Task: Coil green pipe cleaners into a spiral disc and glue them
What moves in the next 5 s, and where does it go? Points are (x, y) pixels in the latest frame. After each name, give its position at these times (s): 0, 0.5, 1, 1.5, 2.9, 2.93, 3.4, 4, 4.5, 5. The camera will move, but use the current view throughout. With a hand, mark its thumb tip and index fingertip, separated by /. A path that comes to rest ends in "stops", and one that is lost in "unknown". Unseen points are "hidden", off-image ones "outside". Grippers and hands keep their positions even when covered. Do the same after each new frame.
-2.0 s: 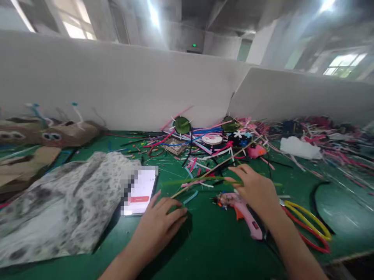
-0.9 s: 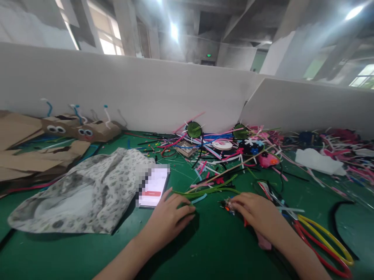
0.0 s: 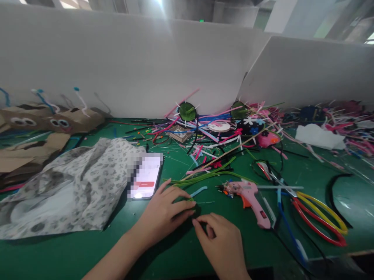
short light blue pipe cleaner piece: (199, 191) (199, 191) (199, 191) (199, 191) (218, 203) (213, 199) (204, 191) stops
left hand: (191, 208)/(195, 206) (191, 216)/(196, 213) (191, 214)/(194, 212) (192, 213)/(193, 212) (192, 215)/(193, 212) (192, 215)/(193, 212) (191, 213)/(194, 213) (187, 214)/(194, 212) (187, 215)/(194, 213) (190, 217)/(194, 211)
right hand: (198, 219)/(197, 226) (196, 225)/(195, 234) (201, 218)/(196, 221) (223, 222)/(223, 223) (235, 216)/(233, 218) (231, 217)/(229, 218) (200, 216)/(194, 214) (197, 219)/(193, 222) (242, 205)/(262, 200) (243, 211)/(254, 196)

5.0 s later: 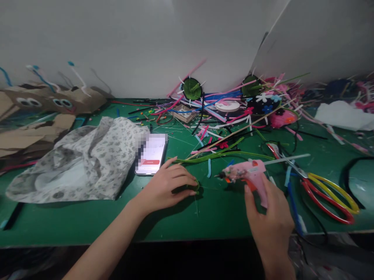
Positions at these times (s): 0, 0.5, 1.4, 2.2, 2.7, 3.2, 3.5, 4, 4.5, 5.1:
pink hot glue gun: (251, 172) (234, 181) (233, 181) (235, 179) (239, 174) stops
right hand: (248, 189)/(262, 175) (236, 196)/(241, 184) (238, 195)/(240, 185) (239, 193)/(242, 185) (236, 190)/(248, 177) (201, 198)/(200, 202) (203, 195)/(201, 199) stops

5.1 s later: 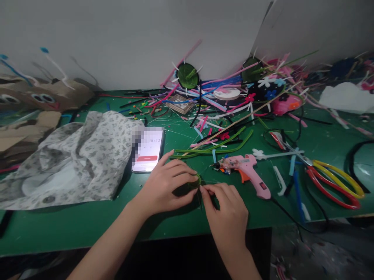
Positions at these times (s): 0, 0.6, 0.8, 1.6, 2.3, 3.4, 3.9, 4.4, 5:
long green pipe cleaner: (221, 152) (221, 152) (221, 152) (239, 154) (237, 159) (248, 159) (254, 157) (242, 156) (233, 148)
right hand: (205, 189)/(204, 192) (209, 190)/(207, 192) (218, 168)/(216, 167) (219, 172)/(217, 170) (214, 175)/(214, 175) (211, 178)/(211, 177) (217, 176)/(217, 177) (211, 176)/(211, 178) (210, 168)/(207, 174)

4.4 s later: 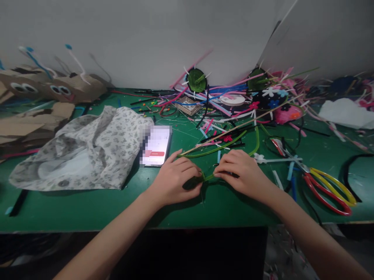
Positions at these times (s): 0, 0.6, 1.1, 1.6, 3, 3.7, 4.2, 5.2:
pink hot glue gun: (251, 161) (251, 161) (251, 161) (249, 167) (263, 166) stops
long green pipe cleaner: (245, 157) (236, 150) (236, 150) (240, 157) (261, 144) (242, 126) (236, 146) (235, 147)
right hand: (216, 173)/(215, 175) (214, 166)/(211, 172) (214, 166)/(209, 166) (248, 179)/(258, 180) (249, 153)/(243, 149) (224, 153)/(230, 151) (220, 168)/(230, 170) (218, 168)/(229, 172)

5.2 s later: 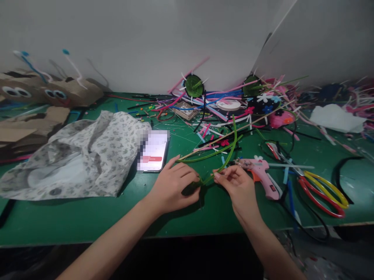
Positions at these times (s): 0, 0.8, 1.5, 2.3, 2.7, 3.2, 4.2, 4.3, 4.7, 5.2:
long green pipe cleaner: (232, 152) (231, 153) (225, 149) (230, 151) (229, 155) (229, 159) (227, 158) (228, 158) (229, 159) (229, 162)
left hand: (199, 187)/(198, 184) (199, 188)/(199, 184) (199, 187)/(198, 185) (199, 188)/(199, 185) (200, 196)/(201, 191) (198, 191)/(202, 185) stops
right hand: (216, 173)/(227, 177) (216, 173)/(227, 177) (214, 167)/(217, 166) (219, 177)/(216, 184) (221, 186)/(215, 187) (222, 188)/(214, 184) (216, 191)/(207, 182) (215, 190)/(207, 183) (217, 188)/(210, 188) (216, 191)/(209, 188)

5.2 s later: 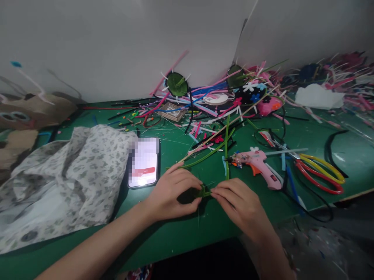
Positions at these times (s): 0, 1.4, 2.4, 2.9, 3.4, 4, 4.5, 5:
pink hot glue gun: (256, 162) (256, 162) (256, 162) (256, 162) (256, 162) (255, 161) (259, 160) (267, 158)
green pipe cleaner spiral disc: (193, 194) (194, 193) (193, 193) (185, 192) (182, 196) (182, 197) (188, 193) (188, 194)
left hand: (199, 198)/(202, 191) (201, 195)/(201, 190) (202, 195)/(201, 190) (194, 193)/(194, 189) (190, 197)/(191, 194) (191, 197)/(192, 193) (189, 197)/(199, 195) (189, 197)/(200, 192)
right hand: (218, 195)/(211, 194) (221, 197)/(210, 190) (220, 201)/(219, 200) (215, 199)/(214, 202) (228, 174)/(231, 182) (253, 171)/(266, 164) (253, 167)/(271, 158) (252, 175)/(247, 164)

